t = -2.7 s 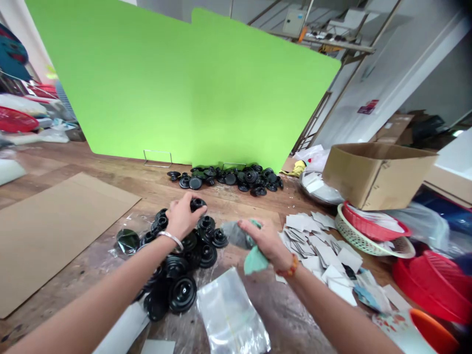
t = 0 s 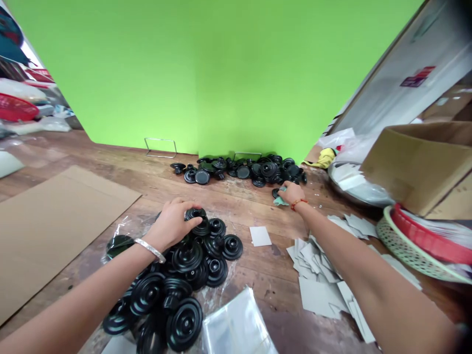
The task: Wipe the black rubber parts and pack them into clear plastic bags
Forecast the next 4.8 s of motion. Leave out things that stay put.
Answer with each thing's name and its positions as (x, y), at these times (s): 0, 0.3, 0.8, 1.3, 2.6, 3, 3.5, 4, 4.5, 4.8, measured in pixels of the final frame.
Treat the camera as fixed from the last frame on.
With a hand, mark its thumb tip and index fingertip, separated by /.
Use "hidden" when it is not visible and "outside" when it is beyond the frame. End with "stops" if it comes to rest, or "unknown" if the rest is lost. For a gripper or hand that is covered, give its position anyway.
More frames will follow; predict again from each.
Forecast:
green wiping cloth: (281, 199) (275, 234) (261, 346) (259, 261) (276, 284) (257, 281) (258, 242) (274, 220) (283, 207) (292, 236)
black rubber part: (196, 218) (195, 231) hidden hidden hidden hidden hidden hidden hidden hidden
black rubber part: (277, 194) (261, 222) (245, 328) (210, 219) hidden hidden hidden hidden hidden hidden
black rubber part: hidden hidden hidden hidden (242, 275) (260, 320) (195, 213) (199, 211) (199, 211) hidden
black rubber part: hidden hidden hidden hidden hidden hidden hidden hidden (277, 195) (277, 217)
left hand: (200, 218)/(201, 210) (242, 261)/(239, 224) (280, 353)/(275, 302) (215, 229)/(212, 211) (257, 304)/(256, 264) (275, 351)/(261, 291) (203, 214)/(199, 205) (203, 199)/(201, 197) (206, 202)/(205, 204) (225, 215)/(224, 205)
right hand: (281, 192)/(281, 190) (270, 223)/(271, 217) (256, 311)/(245, 296) (256, 245)/(257, 253) (268, 268)/(262, 253) (270, 275)/(253, 280) (256, 224)/(263, 241) (269, 173)/(268, 159) (279, 196)/(279, 193) (289, 223)/(285, 214)

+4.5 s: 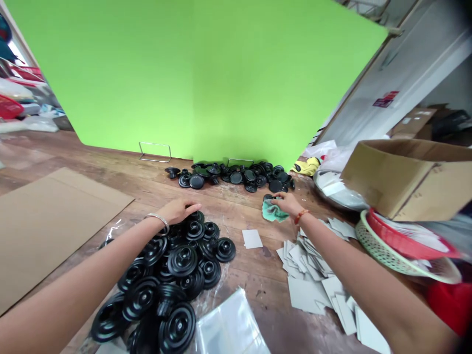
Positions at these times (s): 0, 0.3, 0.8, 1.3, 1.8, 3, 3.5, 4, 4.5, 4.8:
green wiping cloth: (273, 211) (281, 238) (309, 337) (308, 338) (269, 290) (284, 328) outside (267, 219) (255, 205) (262, 230)
black rubber part: (268, 200) (268, 220) (277, 302) (253, 320) (276, 322) outside outside (165, 257) (157, 246) hidden
black rubber part: hidden (277, 221) (286, 304) (290, 313) hidden hidden hidden hidden hidden hidden
black rubber part: hidden hidden hidden hidden hidden hidden hidden hidden (250, 194) (250, 215)
left hand: (201, 206)/(199, 208) (220, 217)/(219, 208) (280, 307)/(272, 282) (257, 335)/(255, 301) (273, 330)/(266, 305) outside/(271, 336) outside/(281, 326) (175, 257)/(172, 241) (166, 254)/(160, 234) (197, 276)/(193, 244)
right hand: (270, 201)/(270, 198) (278, 225)/(275, 217) (297, 301)/(292, 290) (291, 302)/(289, 288) (269, 281)/(255, 299) (291, 331)/(271, 298) (272, 291)/(263, 319) (260, 203)/(258, 197) (254, 194)/(253, 192) (257, 220)/(259, 218)

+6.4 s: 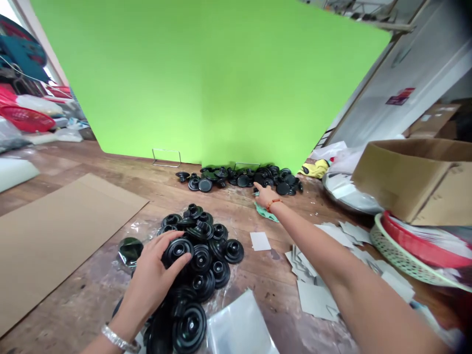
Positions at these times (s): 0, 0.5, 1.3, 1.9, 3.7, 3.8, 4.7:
green wiping cloth: (265, 211) (268, 222) (286, 323) (282, 336) (293, 280) stops
black rubber part: (258, 190) (256, 207) outside (195, 268) hidden hidden hidden
left hand: (187, 252)/(183, 235) (223, 271)/(223, 248) outside/(289, 353) (204, 262)/(204, 250) unknown
right hand: (254, 193)/(256, 188) (257, 208)/(259, 212) (291, 300)/(253, 313) (275, 291)/(283, 313) (287, 263)/(295, 242) (316, 271)/(317, 252) outside

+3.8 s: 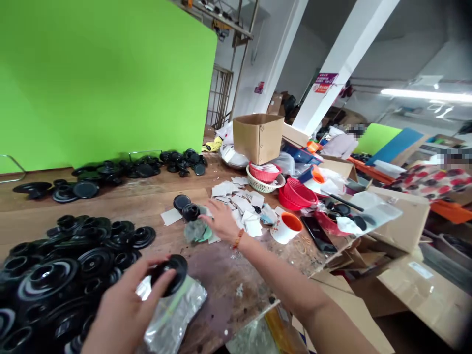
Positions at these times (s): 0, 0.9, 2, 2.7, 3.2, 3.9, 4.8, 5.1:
green wiping cloth: (199, 232) (199, 232) (199, 232) (199, 232) (199, 232) (184, 220) (163, 241) (162, 249)
black rubber part: hidden (219, 279) (222, 290) (219, 285) outside outside stops
black rubber part: (190, 211) (190, 211) (190, 211) (190, 211) (190, 211) hidden (176, 257) (176, 259)
right hand: (206, 215)/(208, 203) (222, 283)/(218, 273) (206, 254)/(202, 239) (212, 237)/(211, 239) (195, 228)/(197, 220) (186, 215)/(183, 207) (174, 248)/(167, 244) (176, 239)/(171, 248)

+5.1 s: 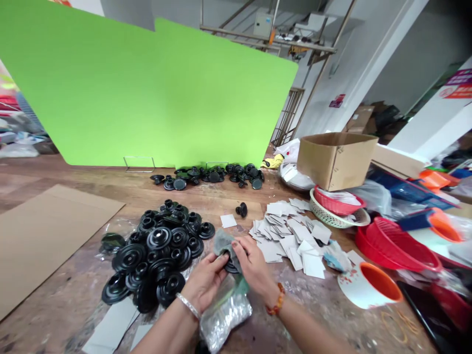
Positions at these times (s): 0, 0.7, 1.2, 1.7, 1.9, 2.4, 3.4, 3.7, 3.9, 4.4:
green wiping cloth: (226, 245) (259, 248) (259, 248) (259, 248) (259, 248) (254, 283) (261, 264) (251, 271) (251, 271) hidden
black rubber part: (230, 260) (120, 234) (125, 232) hidden hidden hidden hidden hidden hidden hidden
black rubber part: (241, 209) (241, 209) (230, 202) (214, 262) (218, 283) (223, 283) (165, 239) (130, 231) (125, 231) hidden
left hand: (229, 259)/(229, 251) (129, 231)/(127, 226) (132, 228)/(130, 220) (204, 276)/(204, 246) (223, 292)/(226, 271) (230, 286)/(230, 274) (176, 237)/(172, 228) (136, 227)/(130, 222) (134, 228)/(126, 218) (149, 267)/(151, 246)
right hand: (237, 241)/(231, 248) (244, 215)/(242, 209) (227, 198)/(228, 198) (216, 246)/(215, 250) (243, 262)/(239, 261) (254, 277)/(251, 258) (262, 257)/(268, 271) (243, 255)/(243, 240) (183, 252)/(184, 228) (168, 247)/(169, 230)

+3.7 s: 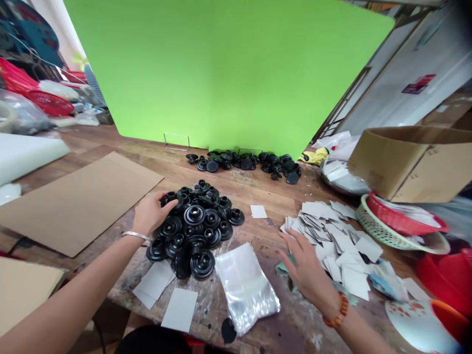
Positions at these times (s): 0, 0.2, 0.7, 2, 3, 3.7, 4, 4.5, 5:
large heap of black rubber parts: (193, 228) (193, 228) (188, 227) (188, 225) (194, 228) (200, 212) stops
bunch of black rubber parts: (214, 161) (214, 161) (214, 161) (214, 161) (214, 161) (211, 162) (217, 165) (258, 189) (271, 193)
left hand: (177, 200)/(170, 194) (175, 201)/(168, 191) (186, 239)/(188, 220) (192, 264)/(195, 236) (209, 178)/(210, 182) (202, 171)/(199, 153) (210, 172)/(210, 158) (250, 193)/(250, 177) (250, 174)/(247, 169)
right hand: (279, 250)/(279, 235) (219, 233)/(221, 210) (203, 224)/(204, 209) (208, 221)/(211, 203) (220, 185)/(214, 188) (209, 154)/(213, 151) (215, 161)/(216, 153) (256, 184)/(249, 171) (292, 229)/(287, 227)

